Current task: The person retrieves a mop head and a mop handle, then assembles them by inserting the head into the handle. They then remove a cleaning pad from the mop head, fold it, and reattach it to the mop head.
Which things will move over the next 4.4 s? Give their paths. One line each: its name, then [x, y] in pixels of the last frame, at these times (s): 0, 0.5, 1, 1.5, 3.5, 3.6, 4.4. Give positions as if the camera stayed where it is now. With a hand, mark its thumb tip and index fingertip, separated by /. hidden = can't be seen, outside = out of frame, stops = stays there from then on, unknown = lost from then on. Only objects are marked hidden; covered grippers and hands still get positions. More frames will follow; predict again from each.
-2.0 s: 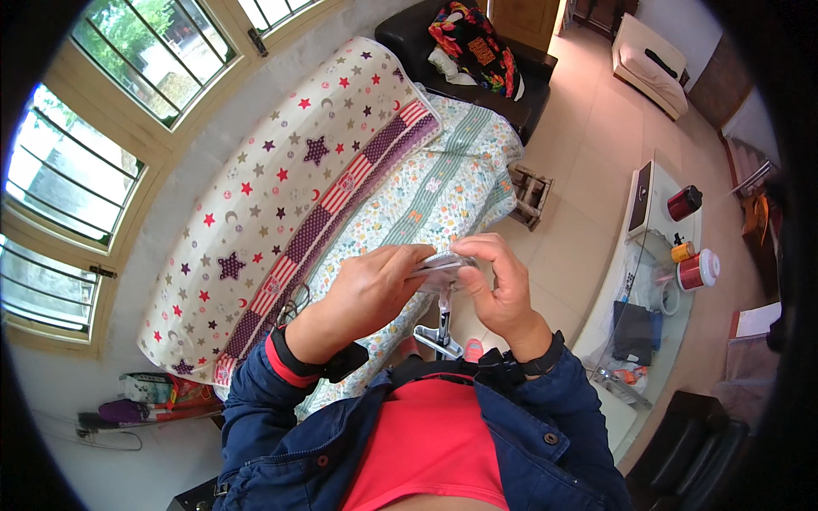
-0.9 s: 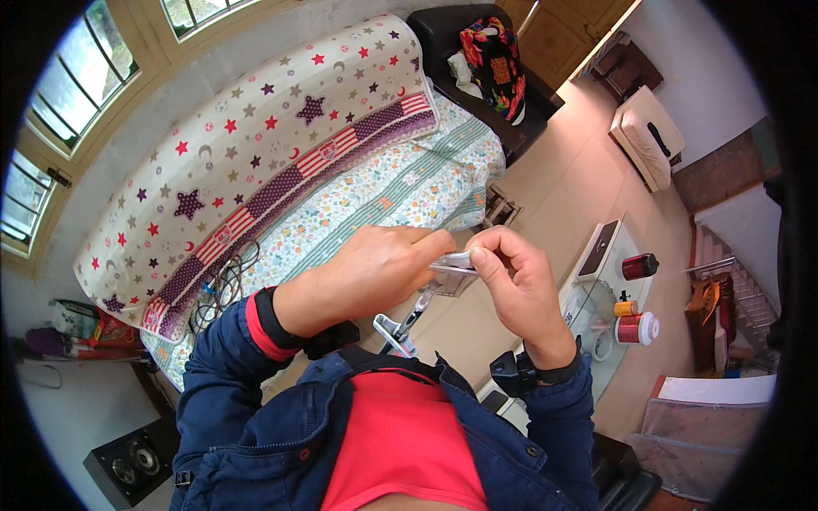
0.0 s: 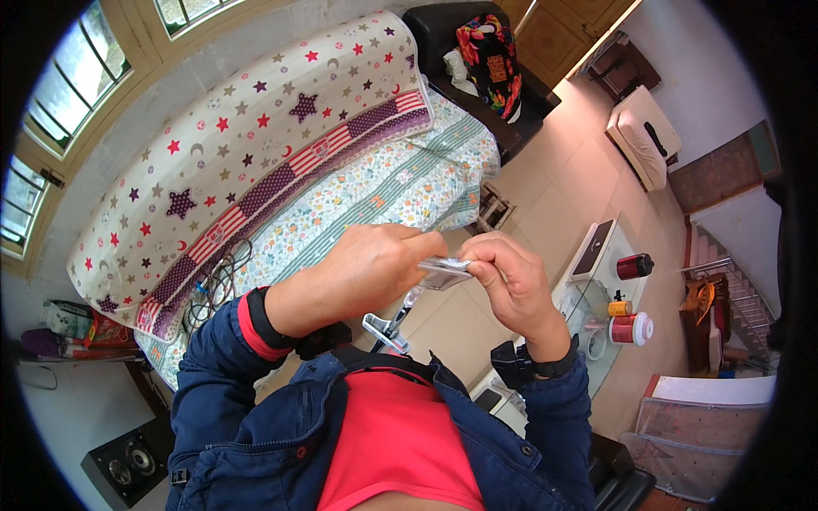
small mop with flat white head: [441, 276] [445, 269] [448, 269] [452, 272] [422, 272] [423, 272] [388, 266]
left hand: [426, 272]/[434, 256] [435, 276]/[438, 257] [434, 277]/[441, 256] [439, 282]/[442, 260] [419, 258]/[414, 248] [420, 257]/[414, 247] [406, 219]/[420, 215]
right hand: [466, 266]/[468, 259] [476, 271]/[473, 259] [473, 266]/[473, 257] [484, 273]/[477, 263] [403, 272]/[439, 220] [395, 279]/[442, 222] [356, 296]/[453, 228]

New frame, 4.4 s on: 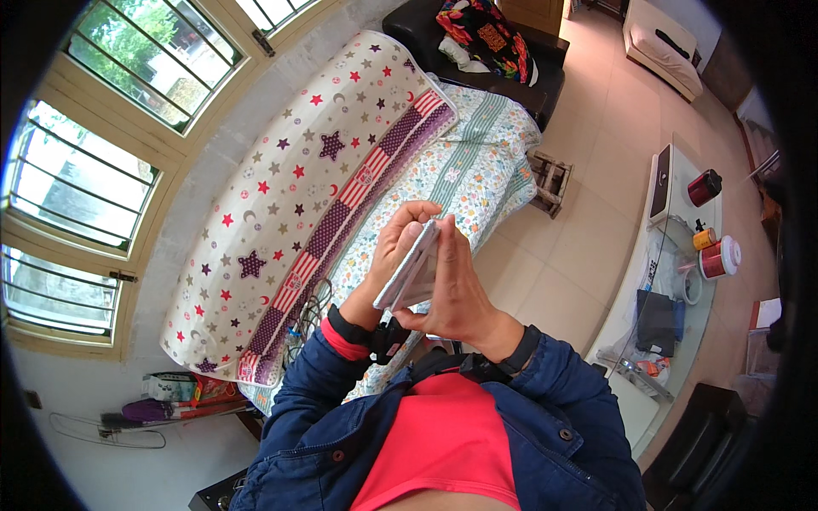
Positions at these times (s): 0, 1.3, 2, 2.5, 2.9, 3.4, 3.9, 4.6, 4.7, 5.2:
small mop with flat white head: [414, 271] [421, 268] [420, 271] [420, 274] [416, 274] [421, 273] [428, 276] [437, 274] stops
left hand: [415, 223]/[435, 213] [411, 241]/[405, 248] [409, 248]/[390, 255] [407, 247]/[398, 257] [404, 248]/[395, 258] [407, 261]/[400, 256] [409, 272]/[412, 255] [429, 280]/[427, 261] [429, 282]/[428, 261] [422, 283]/[424, 255]

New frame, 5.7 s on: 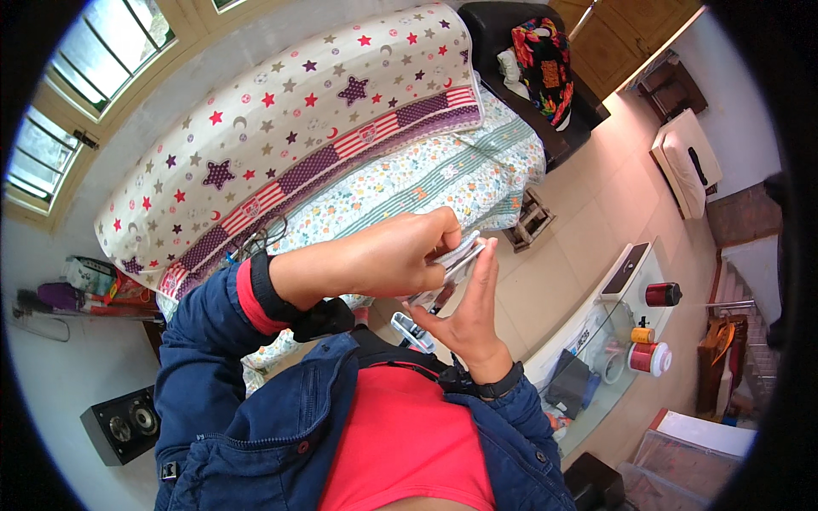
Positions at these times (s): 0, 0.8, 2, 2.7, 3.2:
left hand: [436, 271]/[447, 248] [438, 264]/[446, 247] [444, 255]/[442, 238] [411, 265]/[439, 241] [414, 274]/[432, 248]
right hand: [410, 303]/[494, 241] [411, 294]/[496, 238] stops

